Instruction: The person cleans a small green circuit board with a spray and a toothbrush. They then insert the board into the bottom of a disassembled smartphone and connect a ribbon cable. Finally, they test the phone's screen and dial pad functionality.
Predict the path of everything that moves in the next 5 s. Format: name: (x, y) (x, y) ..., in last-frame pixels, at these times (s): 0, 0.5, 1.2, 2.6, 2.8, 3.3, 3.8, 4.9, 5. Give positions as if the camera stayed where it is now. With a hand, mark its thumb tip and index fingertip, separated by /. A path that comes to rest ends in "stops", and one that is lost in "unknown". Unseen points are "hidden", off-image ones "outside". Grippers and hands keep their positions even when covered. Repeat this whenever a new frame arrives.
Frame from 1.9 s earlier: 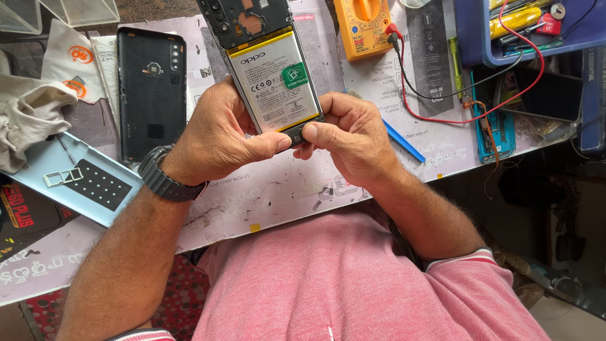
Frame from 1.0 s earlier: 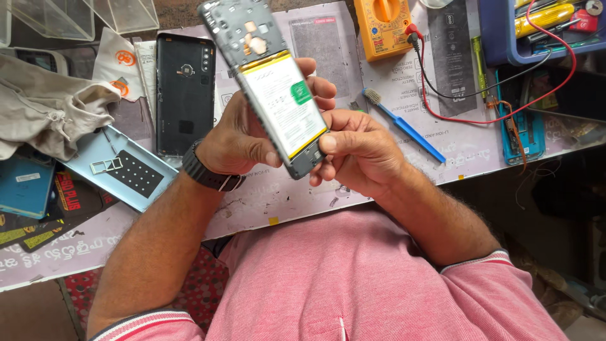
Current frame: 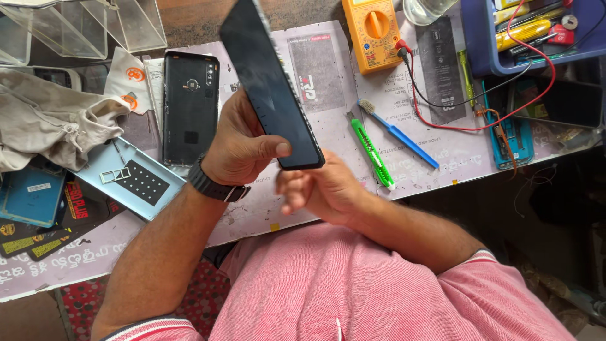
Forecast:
opened Oppo smartphone: (273, 83) (272, 80) (279, 84) (274, 91) (275, 92) (279, 91) (278, 92) (256, 81) (253, 79)
left hand: (288, 147)/(283, 96) (301, 136)/(280, 80) (253, 118)/(307, 94) (222, 102)/(310, 87) (224, 103)/(310, 89) (228, 103)/(310, 90) (230, 104)/(313, 90) (198, 101)/(293, 80) (196, 102)/(290, 79)
right hand: (303, 159)/(289, 161) (329, 152)/(323, 137) (324, 149)/(315, 143) (294, 166)/(315, 94) (300, 185)/(313, 109) (305, 189)/(308, 112) (314, 190)/(329, 109) (309, 153)/(311, 142) (305, 154)/(307, 141)

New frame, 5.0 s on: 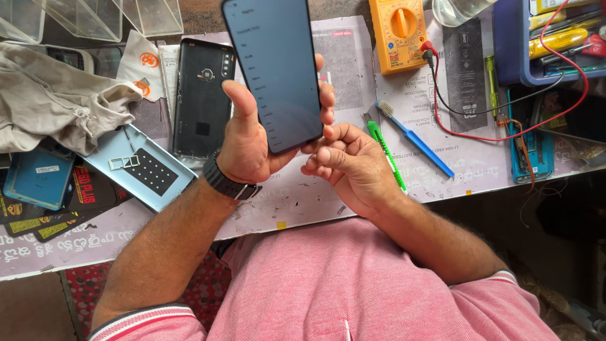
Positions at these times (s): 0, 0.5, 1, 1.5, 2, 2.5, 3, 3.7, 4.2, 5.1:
opened Oppo smartphone: (277, 68) (280, 69) (291, 77) (281, 69) (269, 62) (275, 66) (293, 65) (261, 88) (266, 95) (265, 100)
left hand: (217, 89)/(315, 71) (221, 88)/(318, 74) (238, 89)/(329, 76) (227, 83)/(319, 68) (212, 81)/(309, 61) (219, 85)/(316, 65) (301, 113)/(286, 56) (290, 135)/(300, 63) (295, 174)/(306, 79) (295, 178)/(308, 80)
right hand: (323, 150)/(326, 137) (333, 149)/(347, 132) (352, 130)/(371, 98) (347, 130)/(363, 113) (316, 142)/(314, 133) (320, 140)/(316, 133) (324, 136)/(331, 122) (339, 143)/(335, 122) (326, 153)/(319, 132) (326, 153)/(318, 127)

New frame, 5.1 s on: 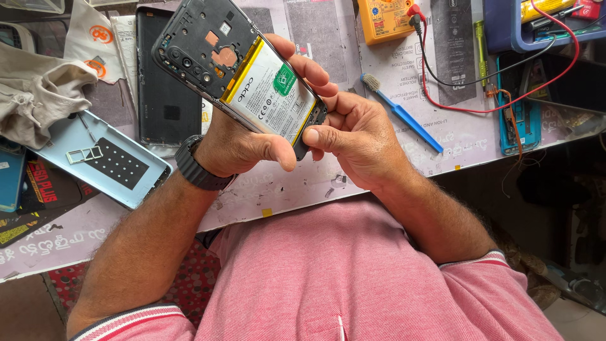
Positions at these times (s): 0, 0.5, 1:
left hand: (281, 165)/(289, 47) (280, 160)/(280, 45) (273, 146)/(287, 43)
right hand: (313, 132)/(303, 102) (306, 130)/(326, 92) (303, 143)/(302, 121)

